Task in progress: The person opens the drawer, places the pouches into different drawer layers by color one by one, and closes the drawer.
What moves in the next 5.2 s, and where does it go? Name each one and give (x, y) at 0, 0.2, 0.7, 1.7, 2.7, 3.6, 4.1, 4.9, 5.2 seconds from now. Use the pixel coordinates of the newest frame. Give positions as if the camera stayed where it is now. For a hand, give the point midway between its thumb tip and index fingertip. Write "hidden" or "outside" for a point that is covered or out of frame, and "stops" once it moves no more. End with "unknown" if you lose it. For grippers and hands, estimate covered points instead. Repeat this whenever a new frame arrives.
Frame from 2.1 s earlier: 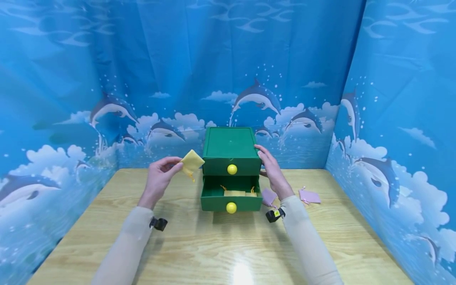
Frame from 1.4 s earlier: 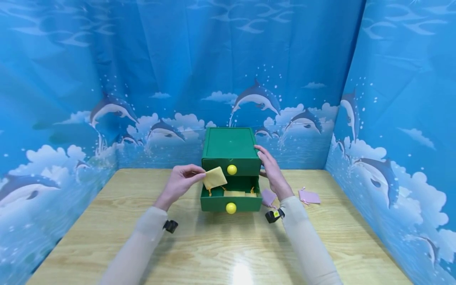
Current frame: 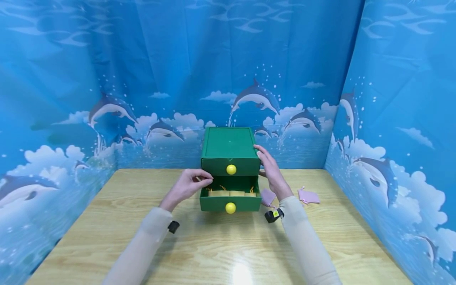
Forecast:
green drawer with yellow knob: (230, 203) (230, 203) (230, 203) (230, 203) (231, 203) (231, 196) (231, 190) (231, 184) (230, 183)
left hand: (212, 181) (213, 180) (214, 182) (219, 191) (230, 206) (233, 202) (232, 194) (232, 187) (232, 186)

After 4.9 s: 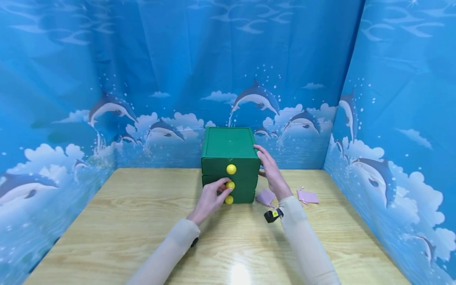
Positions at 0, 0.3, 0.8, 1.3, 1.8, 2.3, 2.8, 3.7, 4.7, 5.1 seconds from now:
left hand: (232, 186) (232, 186) (232, 186) (232, 186) (229, 185) (221, 179) (206, 162) (206, 148) stops
right hand: (256, 148) (256, 148) (255, 148) (255, 147) (257, 147) (260, 164) (245, 183) (232, 198) (227, 202) (227, 208)

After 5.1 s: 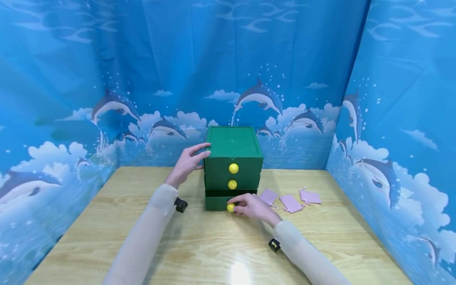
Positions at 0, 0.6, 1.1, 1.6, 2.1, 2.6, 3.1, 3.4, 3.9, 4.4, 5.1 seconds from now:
green drawer with yellow knob: (231, 203) (231, 213) (231, 215) stops
right hand: (229, 207) (230, 217) (230, 220) (230, 223) (239, 214) (254, 199) (259, 200) (263, 198) (267, 196) stops

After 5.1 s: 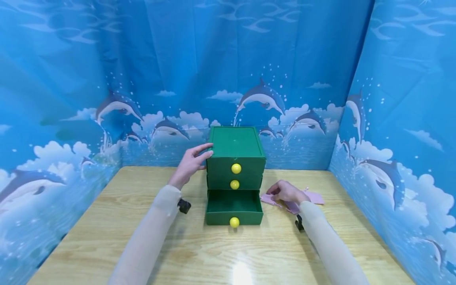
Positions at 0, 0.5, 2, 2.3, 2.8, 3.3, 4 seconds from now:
pink drawstring pouch: (270, 199) (270, 198) (260, 197) (254, 196) (245, 200) (242, 204) (243, 209)
right hand: (269, 197) (269, 193) (262, 197) (256, 198) (247, 201) (247, 200) (250, 199)

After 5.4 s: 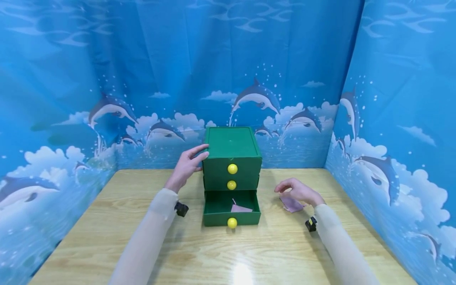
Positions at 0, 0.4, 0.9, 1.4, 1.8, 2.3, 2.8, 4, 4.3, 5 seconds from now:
pink drawstring pouch: (291, 203) (291, 203) (292, 206) (290, 206) (279, 206) (270, 200) (257, 199) (236, 204) (234, 209) (235, 209)
right hand: (278, 194) (286, 198) (288, 204) (283, 205) (278, 201) (271, 196) (260, 195) (240, 203) (240, 202) (251, 197)

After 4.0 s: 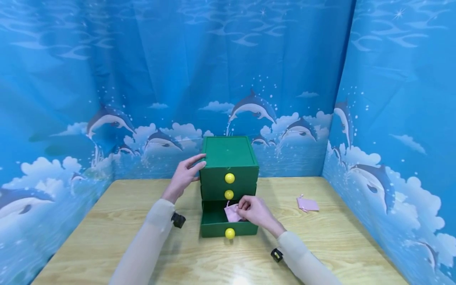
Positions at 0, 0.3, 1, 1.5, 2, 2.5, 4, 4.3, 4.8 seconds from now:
pink drawstring pouch: (308, 204) (308, 204) (308, 204) (308, 204) (308, 204) (308, 204) (298, 211) (291, 208) (273, 200)
right hand: (237, 211) (238, 210) (248, 205) (265, 203) (281, 202) (294, 202) (292, 210) (286, 206) (267, 197)

